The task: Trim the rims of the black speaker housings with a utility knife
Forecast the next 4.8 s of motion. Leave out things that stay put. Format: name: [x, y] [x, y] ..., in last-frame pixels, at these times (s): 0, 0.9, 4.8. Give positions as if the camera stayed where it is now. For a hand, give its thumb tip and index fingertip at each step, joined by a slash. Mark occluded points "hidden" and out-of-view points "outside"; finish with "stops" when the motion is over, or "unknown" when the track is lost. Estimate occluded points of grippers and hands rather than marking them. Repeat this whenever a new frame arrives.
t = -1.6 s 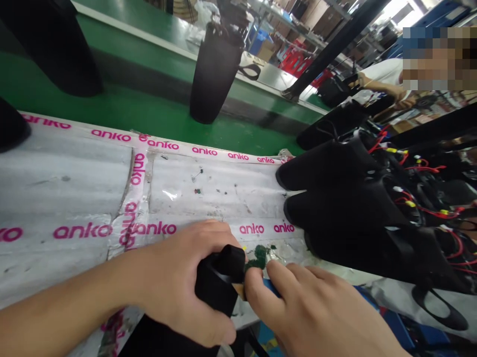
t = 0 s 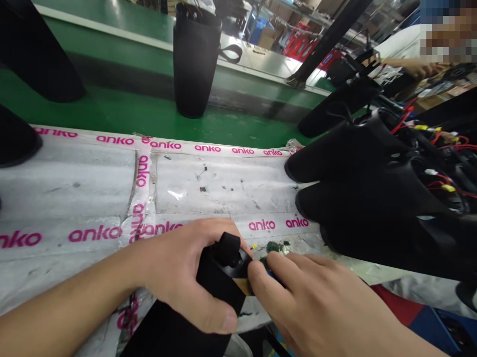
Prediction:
black speaker housing: [195, 309] [198, 309] [215, 328]
left hand: [235, 334]/[226, 274] [235, 335]/[228, 275] [201, 342]/[227, 273]
right hand: [265, 280]/[249, 269] [281, 298]/[262, 302] unknown

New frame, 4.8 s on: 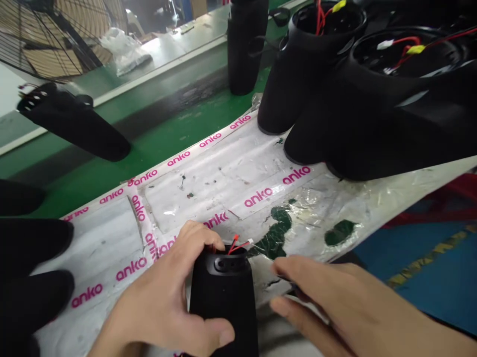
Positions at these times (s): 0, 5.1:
left hand: [220, 323]/[221, 263] [235, 318]/[216, 281]

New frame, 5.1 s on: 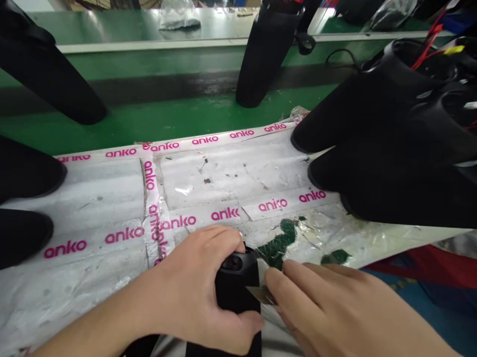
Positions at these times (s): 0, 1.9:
black speaker housing: [231, 307] [215, 317]
blue utility knife: [267, 295] [305, 295]
left hand: [237, 310]/[229, 270] [227, 342]/[213, 276]
right hand: [301, 299]/[269, 289] [260, 303]/[253, 262]

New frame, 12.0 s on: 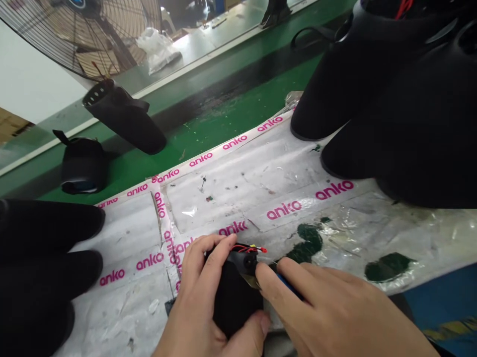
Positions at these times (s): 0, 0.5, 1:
left hand: [241, 309]/[239, 238] [241, 304]/[239, 246] [239, 296]/[236, 245]

